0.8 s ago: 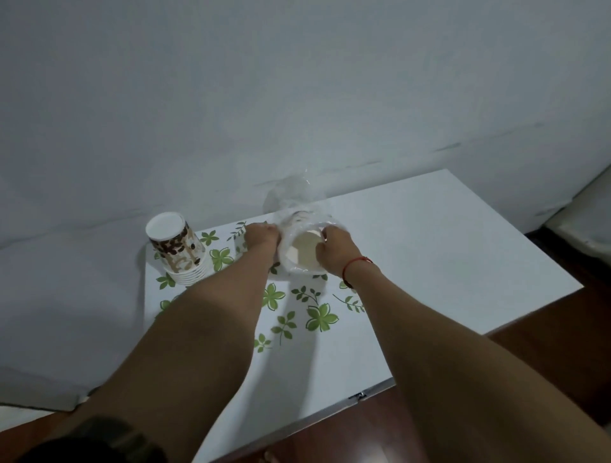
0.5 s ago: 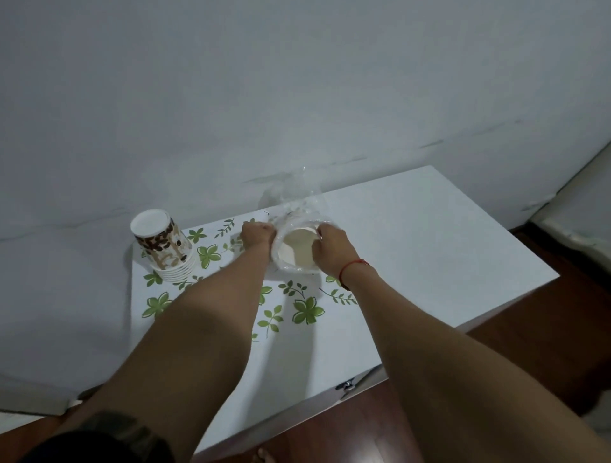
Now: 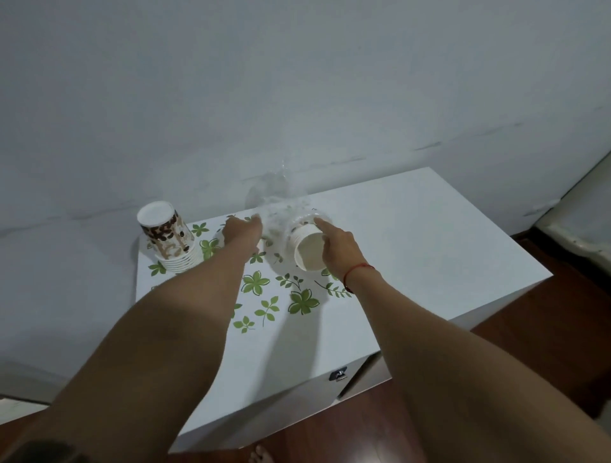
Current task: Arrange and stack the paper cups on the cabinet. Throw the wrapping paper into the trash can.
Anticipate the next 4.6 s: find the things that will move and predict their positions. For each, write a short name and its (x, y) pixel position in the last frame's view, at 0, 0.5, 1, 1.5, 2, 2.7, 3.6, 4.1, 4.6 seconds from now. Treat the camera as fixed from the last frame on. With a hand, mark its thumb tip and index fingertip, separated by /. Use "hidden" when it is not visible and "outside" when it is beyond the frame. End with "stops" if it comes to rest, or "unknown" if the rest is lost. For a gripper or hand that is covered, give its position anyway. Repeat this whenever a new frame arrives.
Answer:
stack of brown-patterned paper cups: (308, 242) (295, 263) (286, 304) (152, 197) (164, 219) (162, 218) (162, 218) hidden hidden
clear plastic wrapper: (283, 212) (281, 215) (281, 215) (281, 215) (281, 215) (268, 275) (66, 359) (161, 390) (137, 406)
left hand: (257, 217)/(247, 225) (277, 253)/(278, 258) (275, 283)/(286, 295) (110, 154)/(151, 173) (130, 192)/(149, 205) (222, 298)/(210, 307) (41, 363)/(37, 369) (151, 393)/(147, 393) (118, 394)/(119, 397)
right hand: (331, 238)/(313, 218) (309, 246)/(307, 235) (281, 287)/(300, 264) (137, 218)/(148, 157) (163, 239)/(182, 212) (243, 323)/(244, 317) (71, 357)/(77, 369) (170, 387)/(169, 386) (138, 394)/(150, 390)

